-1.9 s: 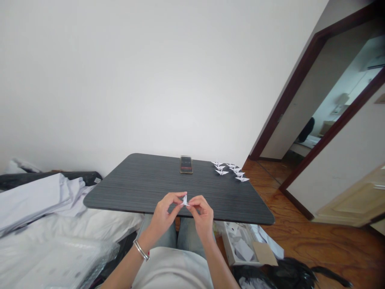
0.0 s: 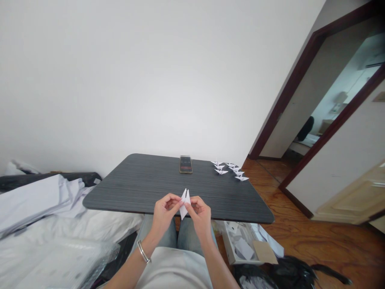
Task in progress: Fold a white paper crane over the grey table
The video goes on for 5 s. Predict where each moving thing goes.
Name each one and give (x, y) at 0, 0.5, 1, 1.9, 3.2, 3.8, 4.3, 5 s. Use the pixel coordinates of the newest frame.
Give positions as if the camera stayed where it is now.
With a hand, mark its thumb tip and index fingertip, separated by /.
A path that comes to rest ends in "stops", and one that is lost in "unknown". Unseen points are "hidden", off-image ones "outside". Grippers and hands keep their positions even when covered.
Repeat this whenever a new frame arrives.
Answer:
partly folded white paper crane: (184, 204) (184, 204) (183, 205) (182, 206) (185, 200) (184, 209) (186, 206) (183, 212)

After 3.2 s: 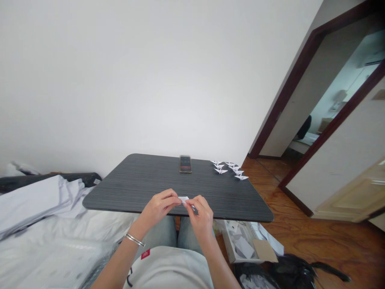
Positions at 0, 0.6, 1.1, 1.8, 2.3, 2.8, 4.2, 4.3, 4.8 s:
partly folded white paper crane: (183, 201) (182, 209) (185, 206) (182, 212) (180, 211) (181, 213) (180, 213) stops
left hand: (178, 204)/(183, 206) (177, 202)/(180, 200) (185, 209)/(181, 206) (184, 208)/(179, 209) (182, 206)/(181, 209) (186, 212)/(183, 206) stops

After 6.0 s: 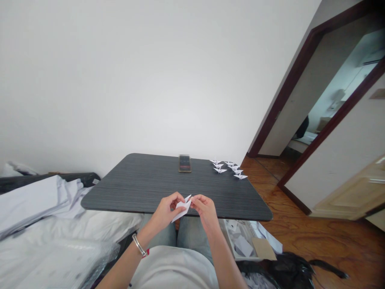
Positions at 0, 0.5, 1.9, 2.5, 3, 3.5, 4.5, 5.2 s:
right hand: (192, 198)/(191, 201) (191, 199)/(191, 200) (192, 202)/(189, 204) (193, 200)/(190, 203) (191, 199)/(190, 203) (186, 204)/(187, 208) (184, 204)/(186, 205) (186, 202)/(189, 199)

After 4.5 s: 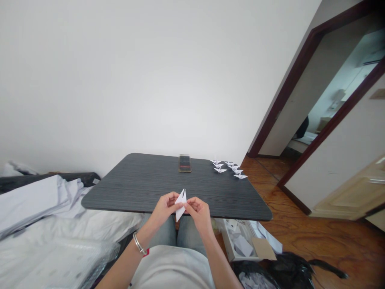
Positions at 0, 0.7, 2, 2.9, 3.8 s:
left hand: (185, 205)/(183, 202) (186, 201)/(183, 202) (181, 202)/(180, 203) (179, 205)/(181, 208) (175, 199)/(175, 205)

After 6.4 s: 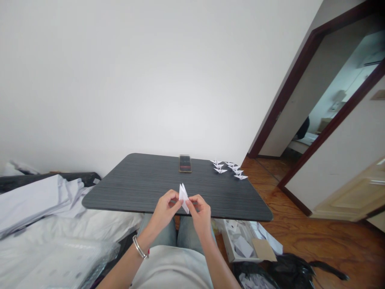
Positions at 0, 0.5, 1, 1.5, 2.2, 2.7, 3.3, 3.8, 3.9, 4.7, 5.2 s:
left hand: (184, 200)/(182, 205) (186, 201)/(181, 205) (186, 202)/(182, 202) (187, 202)/(183, 203) (189, 203)/(183, 204) (188, 202)/(181, 204) (189, 205)/(181, 205) (186, 198)/(183, 204) (188, 202)/(184, 203) (190, 206)/(183, 204) (191, 207)/(184, 205)

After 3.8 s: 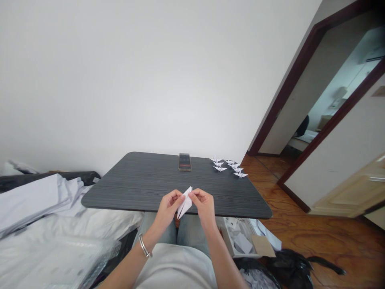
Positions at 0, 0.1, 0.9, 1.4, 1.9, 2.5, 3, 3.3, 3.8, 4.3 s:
left hand: (186, 196)/(184, 202) (189, 200)/(185, 201) (191, 204)/(184, 203) (192, 205)/(185, 203) (193, 205)/(185, 203) (191, 204)/(184, 202) (192, 205)/(184, 202) (191, 205)/(184, 202) (189, 200)/(182, 199) (190, 201)/(183, 200)

